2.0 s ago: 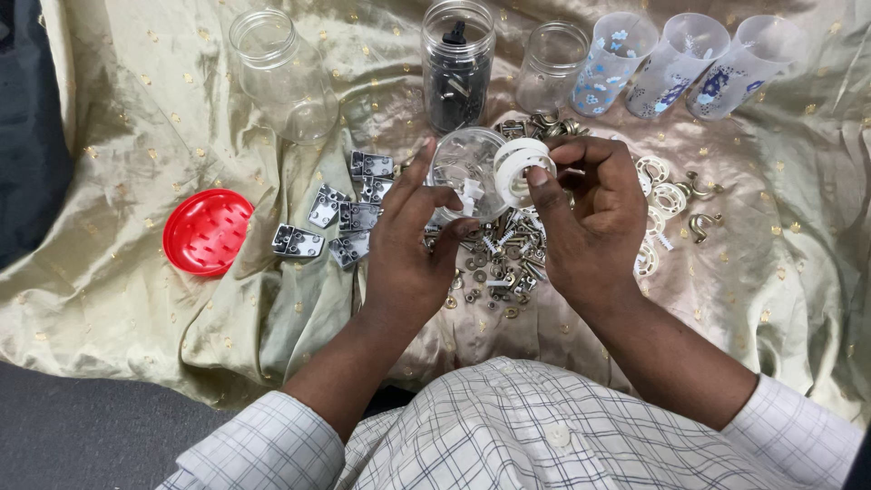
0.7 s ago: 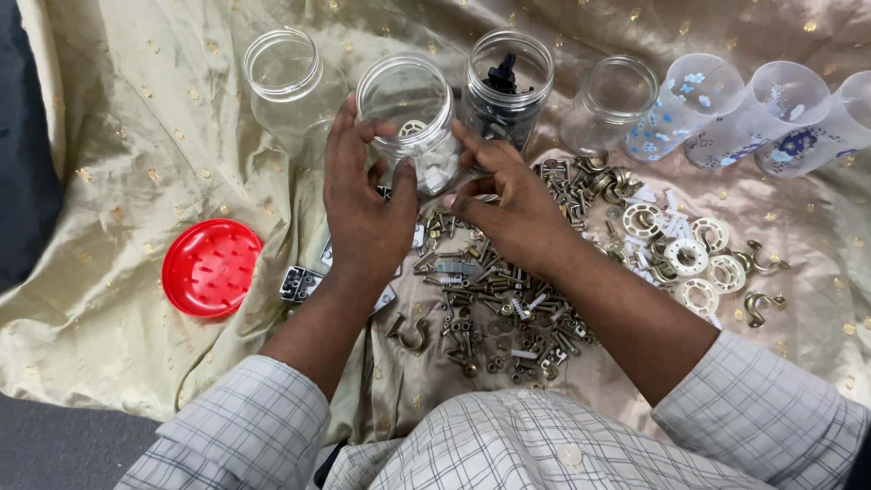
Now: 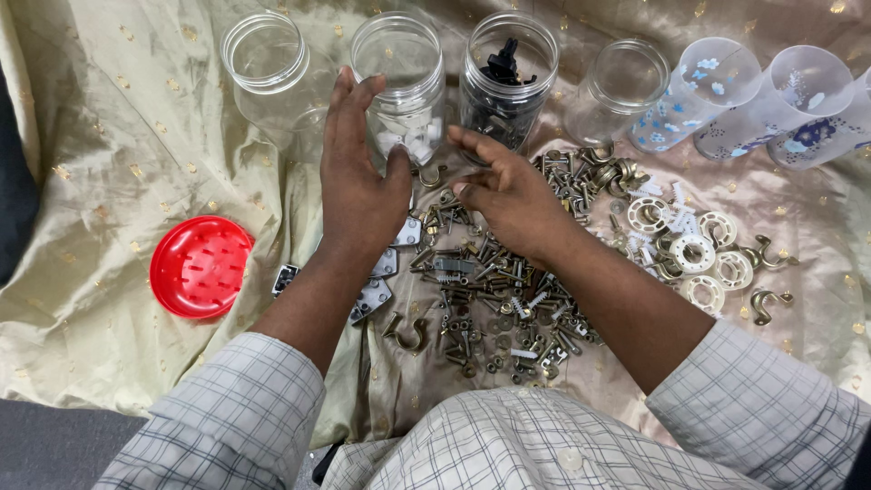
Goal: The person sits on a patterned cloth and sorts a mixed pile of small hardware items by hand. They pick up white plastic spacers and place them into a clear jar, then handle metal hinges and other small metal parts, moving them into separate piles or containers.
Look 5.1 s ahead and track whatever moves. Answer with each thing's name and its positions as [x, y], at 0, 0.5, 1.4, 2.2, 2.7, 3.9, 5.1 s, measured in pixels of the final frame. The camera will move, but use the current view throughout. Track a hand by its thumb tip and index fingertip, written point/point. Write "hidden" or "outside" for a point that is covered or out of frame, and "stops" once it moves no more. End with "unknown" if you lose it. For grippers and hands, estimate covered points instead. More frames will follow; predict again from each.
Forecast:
white plastic ring: hidden hidden [587, 253] [591, 256] [591, 270] [591, 286] [583, 298]
white plastic ring: hidden hidden hidden [637, 308] [638, 315] [605, 287] [592, 293]
left hand: [396, 150]/[376, 73] [402, 183]/[352, 96] [506, 306]/[503, 270] [564, 296]/[575, 270] [583, 293]/[580, 278] [597, 298]/[592, 259] [554, 274]/[590, 261]
right hand: [457, 194]/[452, 131] [487, 225]/[480, 188] [616, 296]/[604, 266] [636, 331]/[644, 295] [641, 341]/[646, 306] [608, 322]/[611, 273] [607, 328]/[602, 276]

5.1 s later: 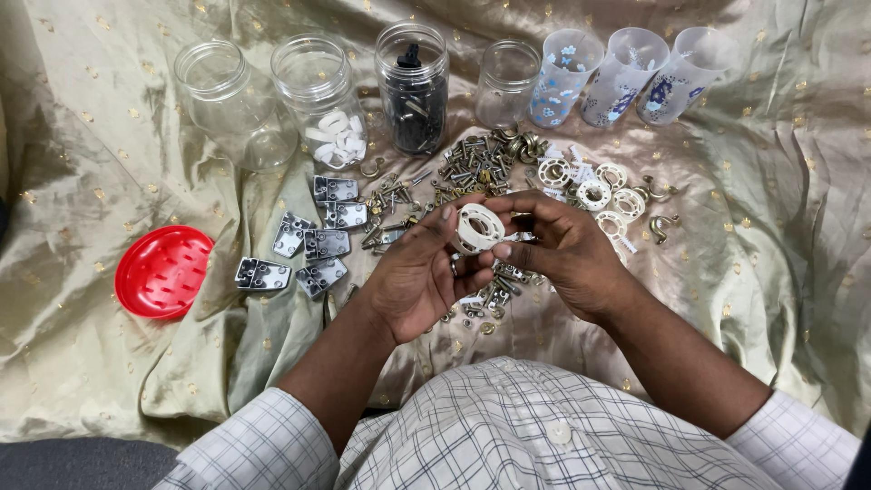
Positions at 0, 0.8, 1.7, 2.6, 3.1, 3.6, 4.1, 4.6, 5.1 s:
clear jar with white plastic parts: [321, 102] [321, 102] [321, 102] [322, 115] [330, 109] [333, 101] [340, 107] stops
white plastic ring: [476, 229] [456, 231] [410, 181] [398, 115] [316, 73] hidden hidden hidden hidden
white plastic ring: [485, 225] [469, 231] [425, 179] [412, 118] [330, 73] hidden hidden hidden hidden
left hand: [443, 207]/[481, 197] [462, 234]/[452, 206] [392, 165]/[384, 151] [345, 124]/[304, 119] [343, 127]/[264, 49] [338, 113]/[260, 41] [335, 124]/[233, 52] [419, 180]/[356, 120] [508, 230]/[485, 178]
right hand: [503, 254]/[493, 209] [473, 258]/[461, 211] [417, 214]/[414, 161] [394, 145]/[397, 90] [315, 102]/[314, 42] [320, 98]/[314, 37] [401, 172]/[398, 155] [472, 230]/[469, 222] [540, 247]/[537, 242]

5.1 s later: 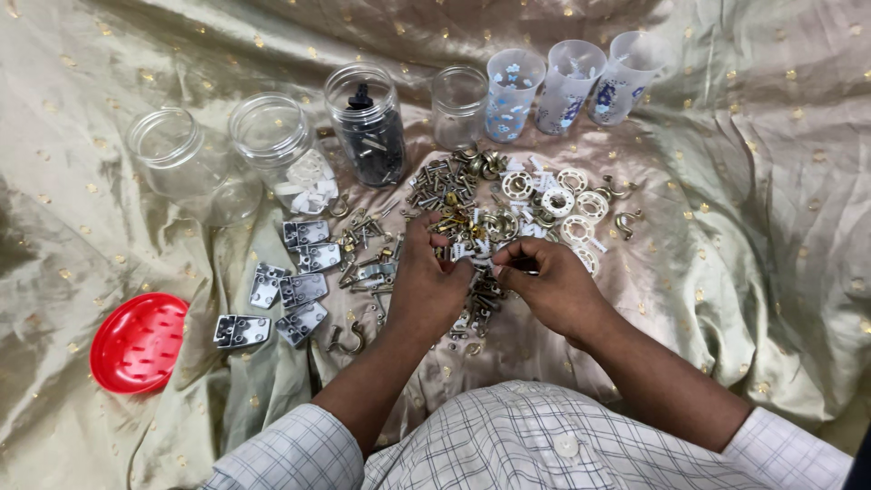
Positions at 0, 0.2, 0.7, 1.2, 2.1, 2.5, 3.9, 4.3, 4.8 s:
pair of white plastic rings: hidden hidden [585, 262] [575, 264] [465, 290] [466, 291] [460, 265] [457, 266] [426, 267]
left hand: [463, 264]/[434, 216] [498, 264]/[486, 231] [552, 268]/[551, 248] [548, 315]/[549, 303] [461, 291]/[454, 281] [469, 288]/[473, 283] [462, 276]/[451, 248] [459, 278]/[449, 251] [424, 267]/[415, 248]
right hand: [498, 275]/[495, 270] [533, 273]/[530, 266] [583, 279]/[584, 249] [567, 284]/[575, 267] [486, 309]/[487, 271] [533, 274]/[542, 245] [474, 280]/[467, 264] [473, 282]/[466, 266] [447, 288]/[450, 254]

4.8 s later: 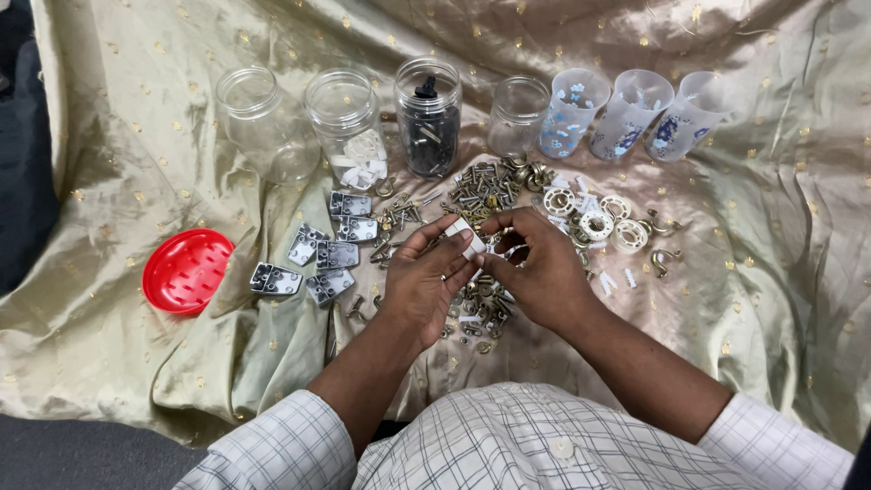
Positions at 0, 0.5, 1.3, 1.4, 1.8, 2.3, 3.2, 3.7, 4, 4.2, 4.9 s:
clear jar with white plastic parts: [348, 129] [348, 129] [348, 129] [348, 129] [343, 142] [349, 160] [335, 143] [344, 124] stops
pair of white plastic rings: [464, 240] [409, 218] [399, 193] [402, 191] [386, 158] [352, 135] hidden hidden hidden hidden hidden
white plastic ring: hidden hidden [593, 233] [593, 233] [593, 233] [593, 233] [593, 233] [593, 233] [593, 233] [593, 233] [603, 214]
white plastic ring: hidden hidden [627, 243] [627, 243] [627, 243] [627, 243] [627, 243] [627, 243] [627, 243] [627, 243] [641, 224]
left hand: [462, 238]/[456, 222] [404, 214]/[397, 209] [338, 180]/[289, 126] [344, 193]/[315, 143] [343, 192]/[301, 122] [360, 191]/[327, 188] [354, 187]/[289, 117] [405, 228]/[356, 172] [460, 248]/[437, 198] [510, 256]/[510, 221] [609, 240]/[623, 209]
right hand: [480, 262]/[489, 231] [425, 238]/[427, 210] [409, 211]/[417, 191] [414, 207]/[422, 187] [398, 171]/[406, 151] [365, 149]/[376, 128] [369, 195]/[372, 173] [434, 265]/[436, 251] [484, 268]/[485, 256] [521, 269]/[524, 260] [640, 242]/[646, 223]

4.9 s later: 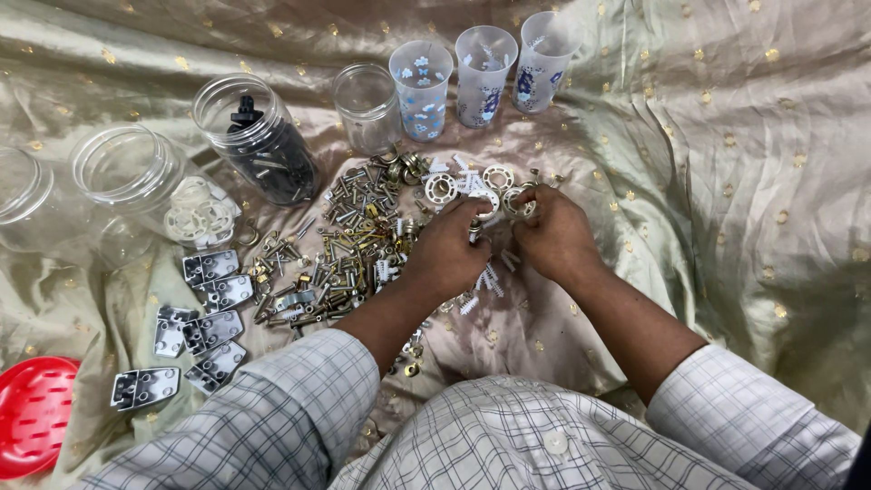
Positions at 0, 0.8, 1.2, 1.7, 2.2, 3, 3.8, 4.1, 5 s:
white plastic ring: [483, 201] [455, 223] [420, 224] [409, 239] [397, 255] [395, 265] [370, 267] [363, 261] [358, 264]
white plastic ring: [520, 201] [511, 214] [476, 216] [419, 237] [405, 254] [404, 264] [378, 266] [370, 260] [363, 265]
white plastic ring: [441, 188] [441, 188] [441, 188] [441, 188] [441, 188] [441, 188] [436, 204] [402, 217] [380, 248]
left hand: [487, 240]/[490, 204] [460, 242]/[452, 208] [434, 238]/[415, 212] [418, 270]/[402, 233] [410, 290]/[394, 241] [406, 285]/[403, 255] [390, 286]/[369, 250] [379, 282]/[362, 254] [379, 292]/[358, 249]
right hand: [520, 227]/[520, 205] [519, 227]/[524, 214] [483, 227]/[484, 210] [426, 255]/[421, 240] [411, 270]/[404, 261] [420, 256]/[433, 244] [423, 252]/[426, 238] [410, 251]/[403, 238] [375, 285]/[369, 257]

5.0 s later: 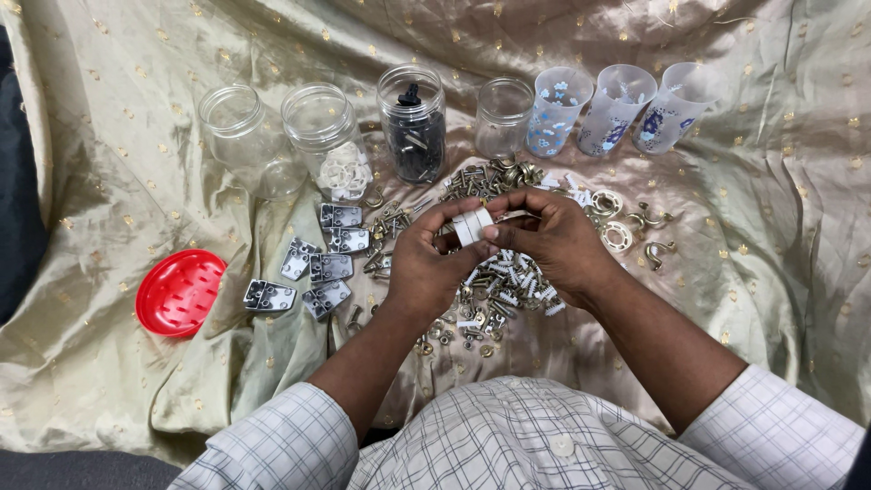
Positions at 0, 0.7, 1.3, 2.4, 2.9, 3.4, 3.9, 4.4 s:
clear jar with white plastic parts: [328, 140] [328, 140] [328, 140] [297, 156] [296, 155] [308, 154] [311, 154] [320, 146]
white plastic ring: [461, 230] [460, 259] [442, 228] [259, 100] [270, 109] hidden hidden hidden
white plastic ring: [472, 226] [471, 257] [454, 225] [275, 98] [284, 108] [285, 80] [297, 168] hidden
white plastic ring: [485, 222] [482, 255] [468, 223] [289, 110] [305, 200] [418, 304] stops
left hand: [489, 244]/[480, 204] [474, 257]/[457, 223] [411, 201]/[400, 194] [307, 186]/[256, 181] [313, 175]/[215, 128] [322, 184]/[224, 126] [330, 185]/[230, 127] [341, 178]/[245, 111]
right hand: [490, 235]/[489, 212] [465, 290]/[462, 240] [441, 255]/[440, 216] [258, 131]/[261, 77] [270, 136]/[267, 84] [265, 111]/[272, 50] [278, 139]/[294, 93] [450, 252]/[452, 233]

